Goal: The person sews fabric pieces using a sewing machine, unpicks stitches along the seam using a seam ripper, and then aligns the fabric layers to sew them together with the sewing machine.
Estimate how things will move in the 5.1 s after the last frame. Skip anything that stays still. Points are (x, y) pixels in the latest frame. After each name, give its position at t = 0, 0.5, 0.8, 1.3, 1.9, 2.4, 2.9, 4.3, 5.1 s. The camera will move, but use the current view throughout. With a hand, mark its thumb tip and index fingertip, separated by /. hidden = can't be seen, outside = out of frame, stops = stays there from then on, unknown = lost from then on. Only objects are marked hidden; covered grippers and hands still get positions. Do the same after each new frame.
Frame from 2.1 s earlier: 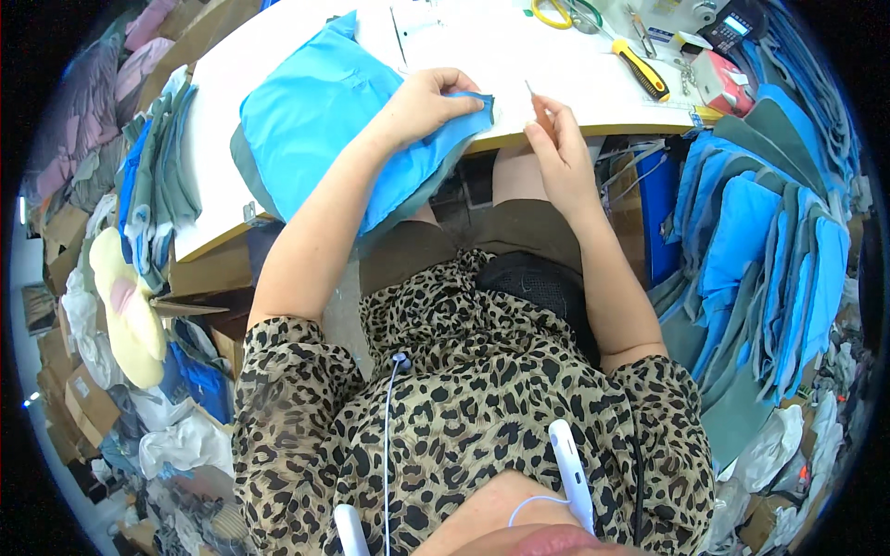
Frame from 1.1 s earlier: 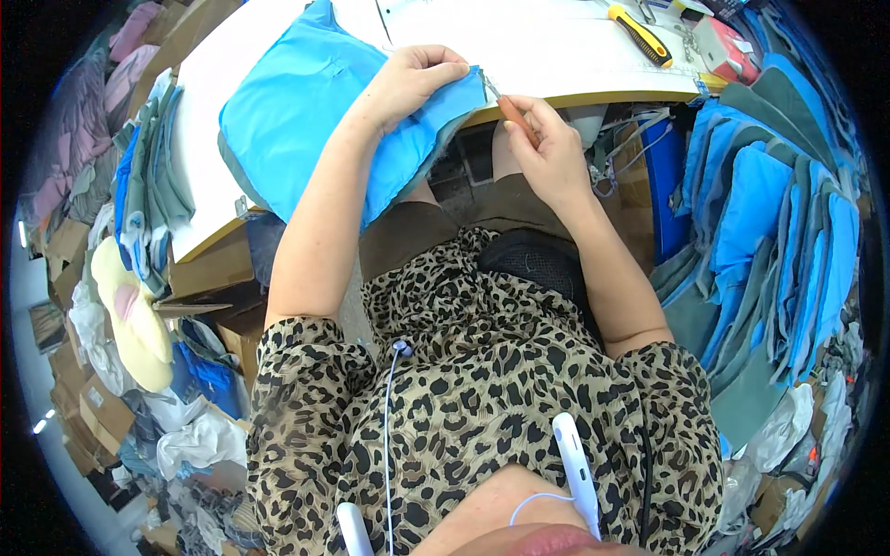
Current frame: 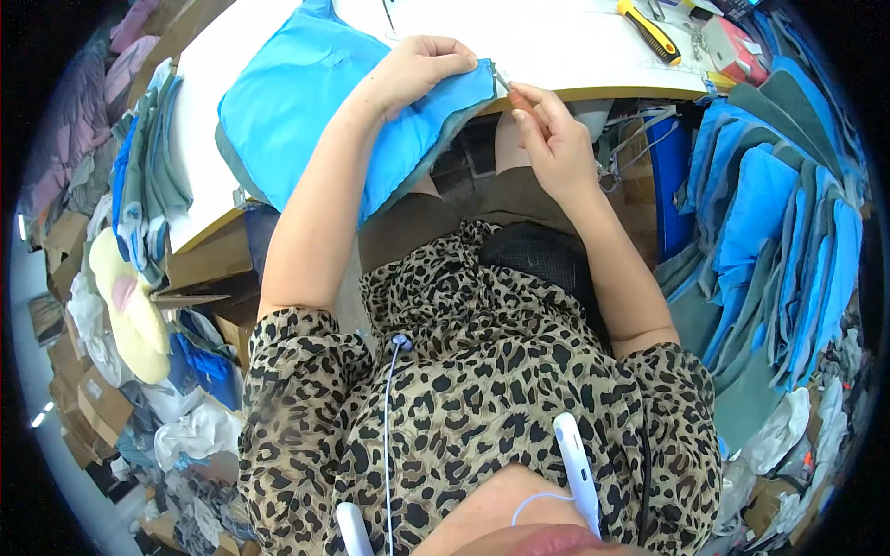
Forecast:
orange-handled seam ripper: (517, 100) (517, 103) (517, 101) (516, 106) (516, 103) (516, 107) (515, 104) (639, 62) (522, 112)
left hand: (475, 63)/(477, 69) (475, 65)/(477, 71) (477, 64)/(479, 70) (477, 72)/(476, 72) (477, 64)/(477, 67) (476, 67)/(477, 68) (477, 68)/(478, 69) (491, 81)/(487, 83) (481, 76)/(484, 80)
right hand: (519, 110)/(516, 88) (515, 114)/(515, 90) (518, 111)/(519, 88) (515, 117)/(514, 94) (516, 114)/(516, 89) (515, 116)/(515, 92) (514, 116)/(514, 92) (587, 71)/(591, 56) (523, 123)/(521, 98)

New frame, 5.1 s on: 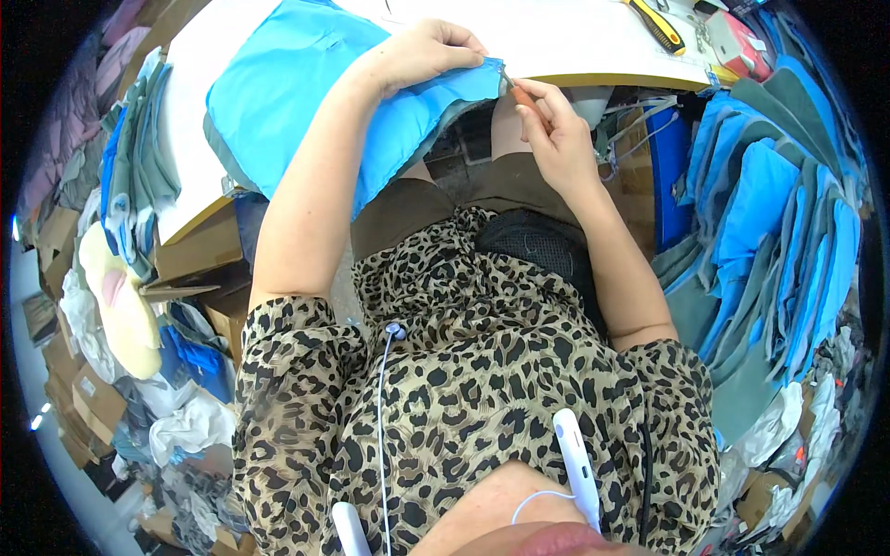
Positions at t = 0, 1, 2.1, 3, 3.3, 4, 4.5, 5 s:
blue and gray-green layered fabric piece: (310, 83) (318, 107) (315, 113) stops
left hand: (479, 60)/(482, 64) (477, 110)/(462, 99) (478, 115)/(458, 85) (460, 118)/(459, 106) (462, 118)/(461, 103) (463, 132)/(471, 92) (455, 103)/(454, 90) (454, 135)/(440, 85)
right hand: (522, 109)/(520, 83) (500, 100)/(498, 103) (489, 108)/(488, 109) (481, 109)/(477, 104) (482, 109)/(477, 103) (459, 122)/(474, 91) (482, 104)/(485, 99) (485, 108)/(482, 89)

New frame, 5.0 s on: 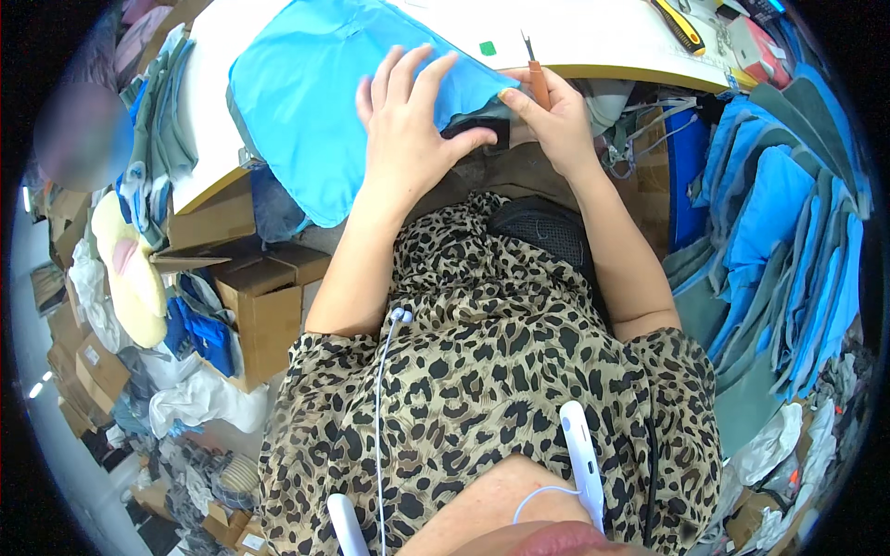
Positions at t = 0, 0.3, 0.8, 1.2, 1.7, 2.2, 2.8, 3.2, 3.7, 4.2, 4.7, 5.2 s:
blue and gray-green layered fabric piece: (337, 93) (334, 63) (340, 86) (339, 86) (340, 86) (342, 92) (354, 97) (356, 101) (358, 107) (361, 107) (361, 100) (369, 101)
orange-handled seam ripper: (538, 79) (509, 87) (520, 88) (516, 89) (532, 120) (530, 109) (530, 122) (535, 129) (538, 138) (540, 148) (526, 154) (529, 149)
left hand: (472, 117)/(460, 67) (384, 108)/(430, 58) (489, 128)/(485, 73) (470, 91)/(463, 80) (469, 94)/(464, 85) (490, 146)/(499, 136) (486, 89)/(494, 94) (500, 93)/(499, 98) (502, 105)/(503, 108) (491, 112)/(497, 112) (464, 108)/(485, 106) (480, 116)/(487, 111)
right hand: (505, 93)/(502, 75) (479, 112)/(477, 91) (490, 109)/(484, 85) (492, 107)/(485, 99) (541, 120)/(524, 114) (533, 121)/(525, 95) (534, 132)/(523, 103) (537, 138)/(527, 108) (537, 148)/(529, 117) (537, 157)/(527, 124) (529, 168)/(522, 130) (524, 159)/(521, 126)

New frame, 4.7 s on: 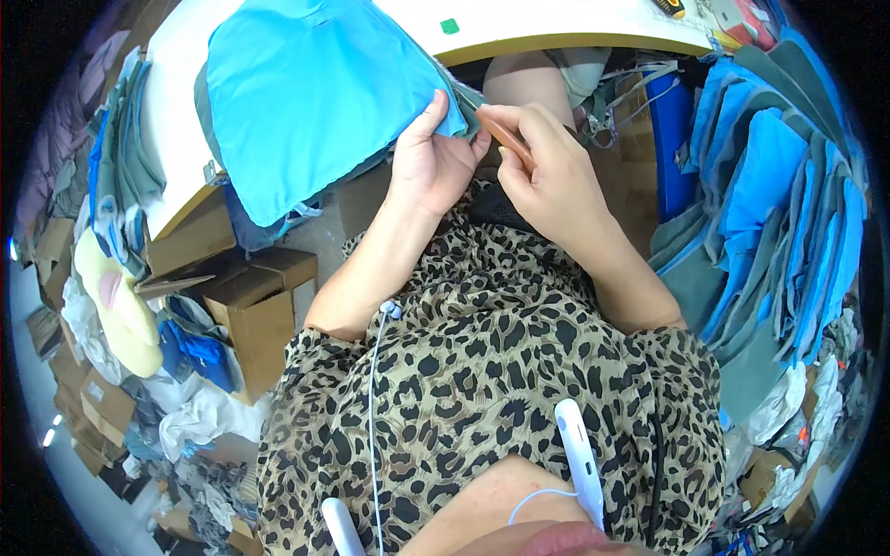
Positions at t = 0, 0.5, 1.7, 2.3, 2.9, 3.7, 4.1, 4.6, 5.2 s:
blue and gray-green layered fabric piece: (320, 97) (328, 98) (331, 103) (336, 106) (337, 109) (349, 104) (344, 103) (356, 104) (355, 94)
orange-handled seam ripper: (501, 135) (503, 129) (497, 111) (497, 114) (492, 111) (482, 78) (478, 75) (487, 68) (488, 71)
left hand: (430, 93)/(452, 88) (448, 99)/(455, 93) (478, 112)/(464, 95) (479, 115)/(468, 99) (486, 122)/(473, 104) (493, 134)/(471, 108) (487, 129)/(468, 103) (504, 142)/(477, 110) (457, 248)/(496, 147)
right hand: (505, 150)/(494, 111) (499, 141)/(492, 106) (490, 118)/(483, 89) (497, 125)/(487, 95) (493, 123)/(485, 92) (482, 88)/(469, 62) (478, 85)/(468, 58) (491, 77)/(480, 45) (488, 79)/(477, 50)

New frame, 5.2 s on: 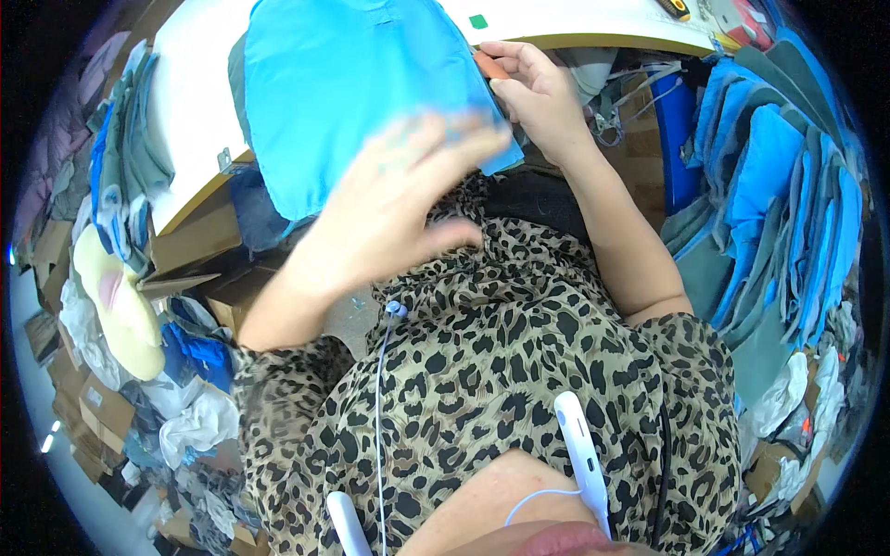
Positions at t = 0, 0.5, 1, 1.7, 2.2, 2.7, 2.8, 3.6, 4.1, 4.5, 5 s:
blue and gray-green layered fabric piece: (362, 90) (332, 61) (330, 70) (318, 68) (323, 69) (329, 70) (326, 71) (324, 69) (324, 75) (337, 90) (335, 98)
orange-handled seam ripper: (491, 67) (480, 68) (469, 72) (482, 77) (466, 70) (469, 68) (469, 68) (474, 66) (463, 57) (469, 75) (478, 100)
left hand: (465, 239)/(503, 135) (407, 79)/(414, 47) (424, 86)/(437, 51) (410, 78)/(427, 47) (409, 48)/(402, 59) (430, 71)/(441, 54) (430, 71)/(441, 55) (406, 50)/(400, 56) (427, 76)/(436, 54) (472, 204)/(478, 162) (362, 96)/(434, 72)
right hand: (492, 74)/(480, 47) (488, 86)/(472, 53) (471, 84)/(460, 57) (473, 106)/(458, 96) (471, 86)/(464, 60) (466, 77)/(460, 51) (465, 79)/(459, 52) (474, 76)/(475, 55) (464, 68)/(457, 38) (454, 75)/(443, 29) (457, 124)/(442, 70)

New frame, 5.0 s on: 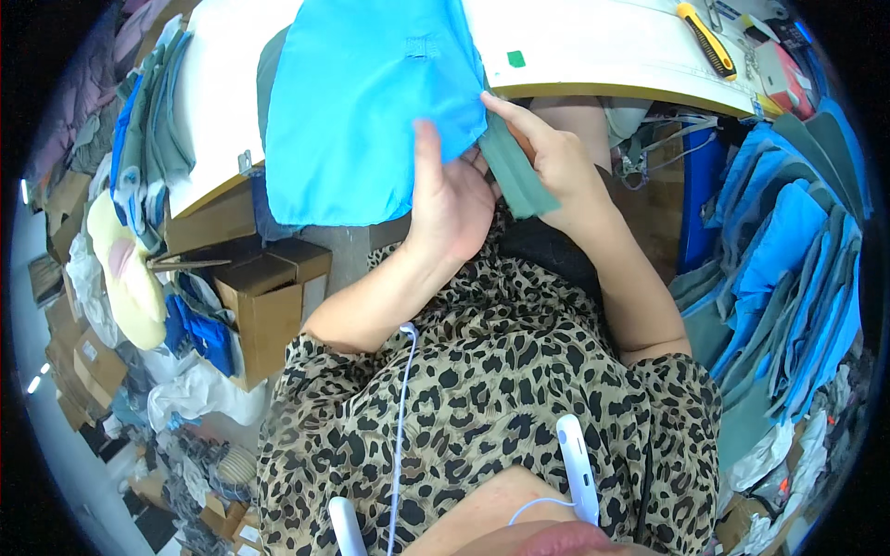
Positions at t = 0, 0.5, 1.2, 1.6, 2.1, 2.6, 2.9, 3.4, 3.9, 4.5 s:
blue and gray-green layered fabric piece: (378, 111) (392, 104) (389, 153) (389, 153) (397, 214) (410, 245) (419, 245) (445, 232) (419, 229) (396, 196)
orange-handled seam ripper: (517, 135) hidden hidden (533, 124) (493, 136) (491, 176) (494, 175) (488, 183) (512, 148) (516, 82)
left hand: (409, 119)/(478, 98) (474, 226)/(497, 176) (447, 64)/(470, 37) (459, 98)/(468, 74) (408, 143)/(409, 114) (430, 186)/(428, 168) (445, 196)/(441, 172) (456, 193)/(457, 171) (436, 187)/(423, 170) (436, 119)/(462, 92)
right hand: (494, 156)/(487, 99) (513, 155)/(493, 103) (519, 142)/(483, 99) (534, 141)/(516, 99) (522, 150)/(514, 117) (520, 187)/(502, 167) (524, 178)/(508, 159) (512, 190)/(494, 170) (562, 150)/(539, 124) (566, 81)/outside

